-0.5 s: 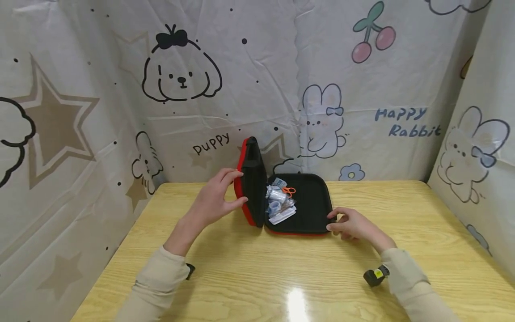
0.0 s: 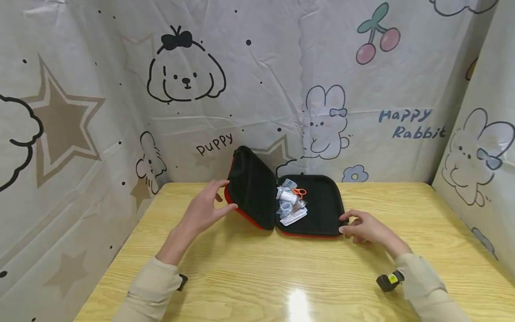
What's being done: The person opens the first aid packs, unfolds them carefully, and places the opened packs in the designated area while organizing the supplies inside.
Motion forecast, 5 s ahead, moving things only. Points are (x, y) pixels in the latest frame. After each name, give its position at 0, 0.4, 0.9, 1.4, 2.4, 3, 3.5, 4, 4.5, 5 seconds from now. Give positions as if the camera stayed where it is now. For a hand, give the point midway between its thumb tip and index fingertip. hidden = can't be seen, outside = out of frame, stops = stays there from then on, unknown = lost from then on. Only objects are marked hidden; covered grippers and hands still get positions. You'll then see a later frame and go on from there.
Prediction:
red first aid case with black lining: (280, 200) (280, 202) (284, 206) stops
tape roll in clear wrapper: (286, 207) (286, 207) (286, 207) (286, 207) (286, 207) (286, 207) (300, 208) (295, 209) (284, 206) (265, 204)
left hand: (234, 193) (224, 204) (222, 222) (221, 222) (269, 208) (293, 204) (300, 210) (297, 210) (285, 206) (266, 205)
right hand: (336, 222) (340, 223) (344, 225) (350, 225) stops

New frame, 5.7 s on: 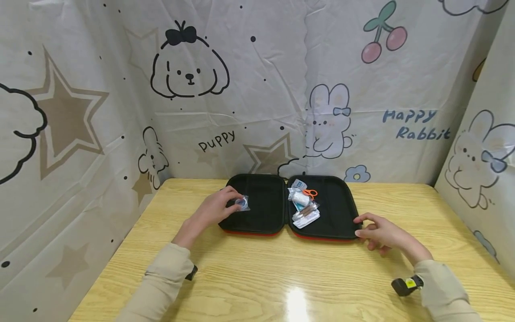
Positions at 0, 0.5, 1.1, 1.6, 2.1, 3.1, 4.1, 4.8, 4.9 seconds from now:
tape roll in clear wrapper: (241, 203) (230, 206) (230, 215) (240, 218) (245, 219) (268, 217) stops
left hand: (243, 202) (232, 204) (232, 212) (243, 213) (243, 203) (245, 199) (251, 191) (275, 185) (278, 184)

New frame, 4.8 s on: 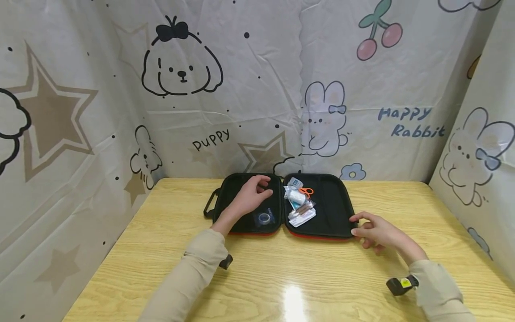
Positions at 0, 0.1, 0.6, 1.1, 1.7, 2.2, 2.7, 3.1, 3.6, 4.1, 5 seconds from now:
wrapped white gauze roll: (297, 197) (297, 197) (297, 197) (297, 197) (297, 196) (284, 190) (268, 189) (255, 190) (238, 195) (224, 203) (229, 212)
left hand: (270, 185) (273, 183) (287, 182) (293, 187) (289, 194) (277, 192) (262, 190) (251, 191) (236, 198) (223, 204) (227, 212)

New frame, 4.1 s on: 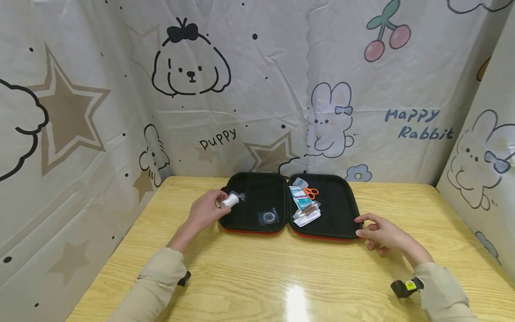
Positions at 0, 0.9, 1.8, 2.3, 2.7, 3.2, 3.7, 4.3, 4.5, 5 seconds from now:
wrapped white gauze roll: (230, 201) (234, 210) (243, 210) (247, 211) (249, 210) (254, 213) (256, 213) stops
left hand: (228, 203) (233, 211) (242, 209) (245, 207) (251, 208) (254, 205) (252, 205) (252, 202) (252, 200) (267, 193)

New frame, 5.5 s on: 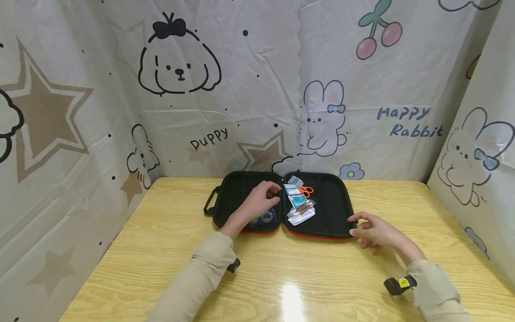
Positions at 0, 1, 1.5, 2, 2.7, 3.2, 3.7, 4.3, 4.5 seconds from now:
clear pack of brown iodine swabs: (302, 207) (304, 208) (304, 207) (302, 199) (278, 193) (251, 191) (235, 189) (227, 199) (227, 198)
left hand: (279, 193) (297, 209) (294, 210) (288, 201) (265, 192) (246, 191) (230, 190) (223, 197) (222, 196)

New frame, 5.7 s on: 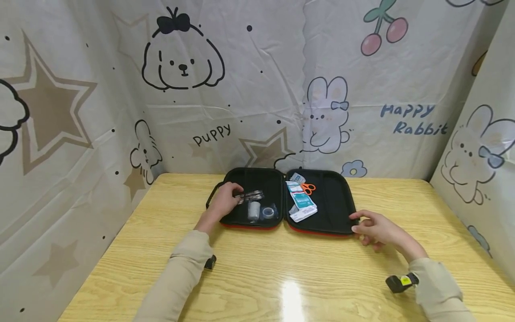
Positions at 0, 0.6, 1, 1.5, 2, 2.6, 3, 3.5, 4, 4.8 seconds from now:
clear pack of brown iodine swabs: (249, 196) (256, 196) (262, 197) stops
left hand: (241, 193) (242, 193) (244, 188) (245, 190) (245, 187) (258, 179) (272, 175) (285, 177) (290, 182) (286, 182)

